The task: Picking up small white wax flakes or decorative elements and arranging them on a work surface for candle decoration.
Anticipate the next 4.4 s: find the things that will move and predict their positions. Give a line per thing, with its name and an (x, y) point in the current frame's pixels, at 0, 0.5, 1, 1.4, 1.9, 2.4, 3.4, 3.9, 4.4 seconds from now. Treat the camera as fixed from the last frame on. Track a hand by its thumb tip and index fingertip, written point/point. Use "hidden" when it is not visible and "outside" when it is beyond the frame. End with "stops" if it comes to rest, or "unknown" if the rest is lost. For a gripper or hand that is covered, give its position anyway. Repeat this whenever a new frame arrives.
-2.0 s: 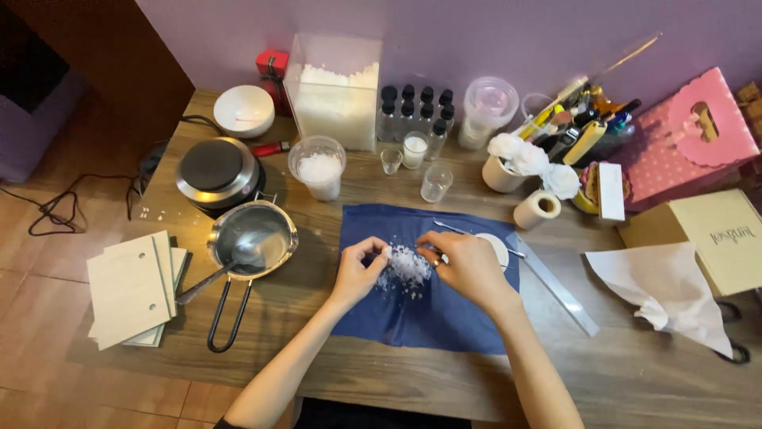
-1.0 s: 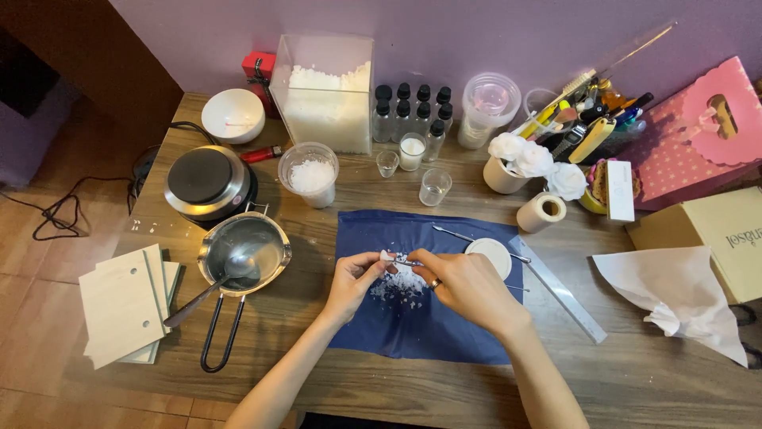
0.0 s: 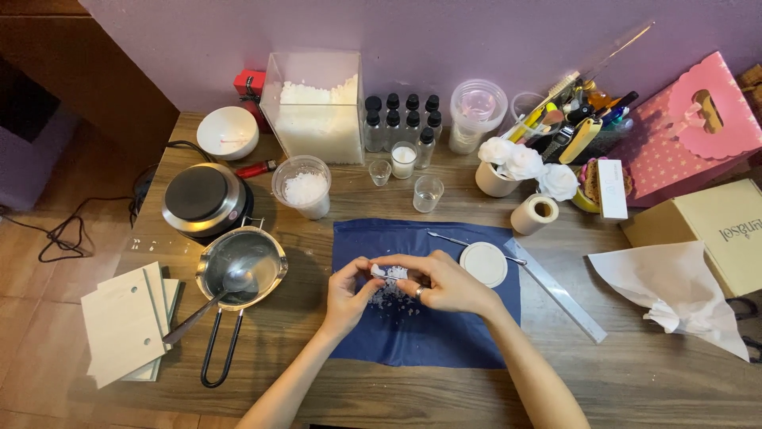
left hand: (389, 278)/(380, 277) (380, 272)/(384, 281) (372, 269)/(382, 278) (372, 268)/(382, 276) (362, 265)/(373, 279) (363, 268)/(374, 284) (362, 268)/(372, 284) (367, 268)/(377, 283) (376, 264)/(378, 275)

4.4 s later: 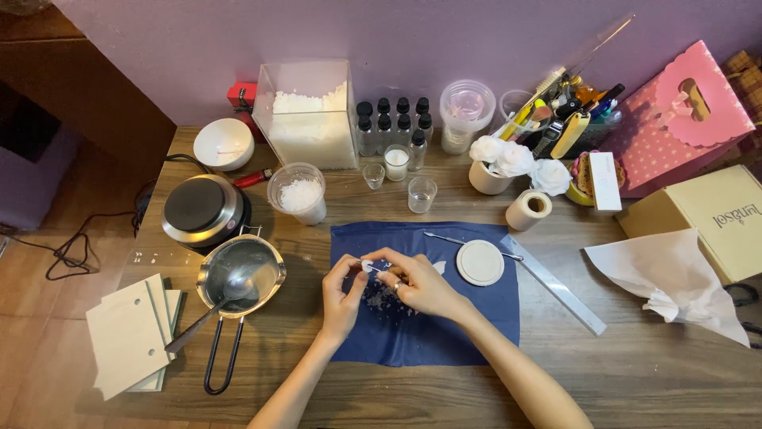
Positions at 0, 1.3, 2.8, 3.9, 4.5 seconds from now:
small white wax piece: (367, 266) (378, 266) (385, 275) stops
thin metal carving tool: (381, 272) (390, 270) (399, 281) stops
left hand: (367, 265)/(371, 275) (377, 273)/(381, 261) (386, 283)/(391, 266) (381, 277)/(391, 264) (392, 281)/(390, 274)
right hand: (380, 276)/(365, 264) (393, 268)/(383, 274) (402, 289)/(388, 268) (401, 292)/(389, 269) (401, 291)/(387, 274)

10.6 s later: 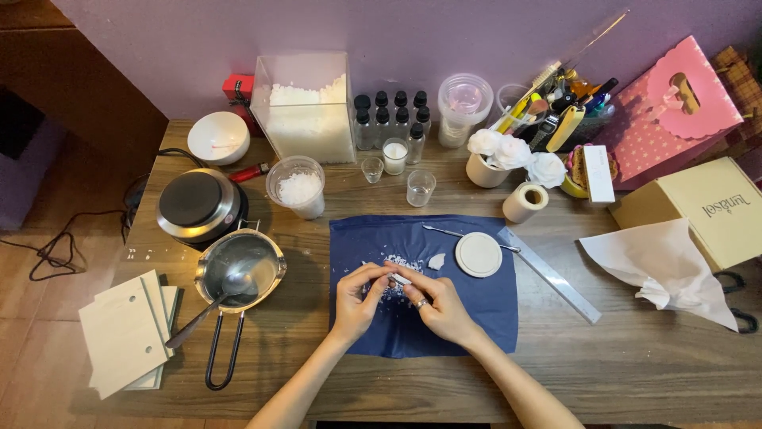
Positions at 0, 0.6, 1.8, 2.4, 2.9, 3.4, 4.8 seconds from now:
left hand: (389, 274)/(397, 270) (390, 273)/(400, 269) (375, 265)/(379, 265) (385, 268)/(388, 265) (389, 270)/(392, 267) (396, 280)/(400, 272) (389, 277)/(401, 273)

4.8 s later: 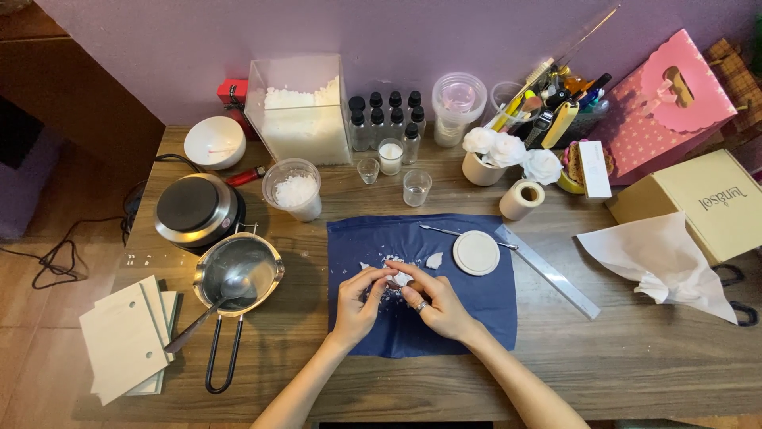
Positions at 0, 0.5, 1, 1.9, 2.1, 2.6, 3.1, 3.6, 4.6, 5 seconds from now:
small white wax piece: (391, 278) (390, 279) (392, 281) (369, 264) (368, 260) (390, 271) (393, 279) (397, 283) (388, 274) (389, 270)
left hand: (386, 277)/(397, 272) (386, 277)/(398, 273) (384, 281)/(396, 274) (365, 267)/(373, 252) (367, 265)/(374, 250) (390, 274)/(394, 265) (386, 277)/(394, 276) (388, 282)/(397, 282) (388, 277)/(392, 279) (393, 274)/(398, 271)

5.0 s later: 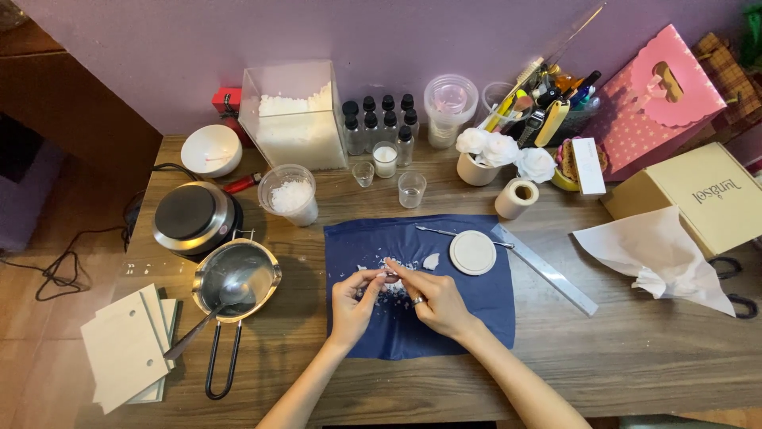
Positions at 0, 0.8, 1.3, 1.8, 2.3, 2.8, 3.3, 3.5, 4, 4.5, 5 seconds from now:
small white wax piece: (385, 273) (385, 282) (389, 290) (383, 280) (378, 271) (383, 279) (383, 289) (385, 291) (386, 289) (384, 286) (383, 275)
thin metal carving tool: (396, 278) (395, 287) (398, 293) (396, 286) (399, 282) (395, 285) (395, 294) (395, 296) (397, 294) (396, 291) (396, 281)
left hand: (388, 276)/(393, 273) (383, 282)/(388, 278) (386, 287)/(393, 286) (384, 282)/(392, 282) (374, 273)/(380, 270) (384, 280)/(389, 276) (383, 290)/(387, 284) (384, 292)/(387, 289) (387, 293)/(390, 293) (384, 289)/(386, 291) (380, 275)/(386, 276)
right hand: (403, 280)/(386, 264) (400, 290)/(383, 276) (398, 291)/(382, 282) (400, 288)/(384, 276) (407, 283)/(388, 266) (400, 290)/(386, 266) (412, 304)/(382, 277) (411, 304)/(382, 279) (404, 299)/(380, 282) (418, 302)/(381, 275) (405, 286)/(385, 268)

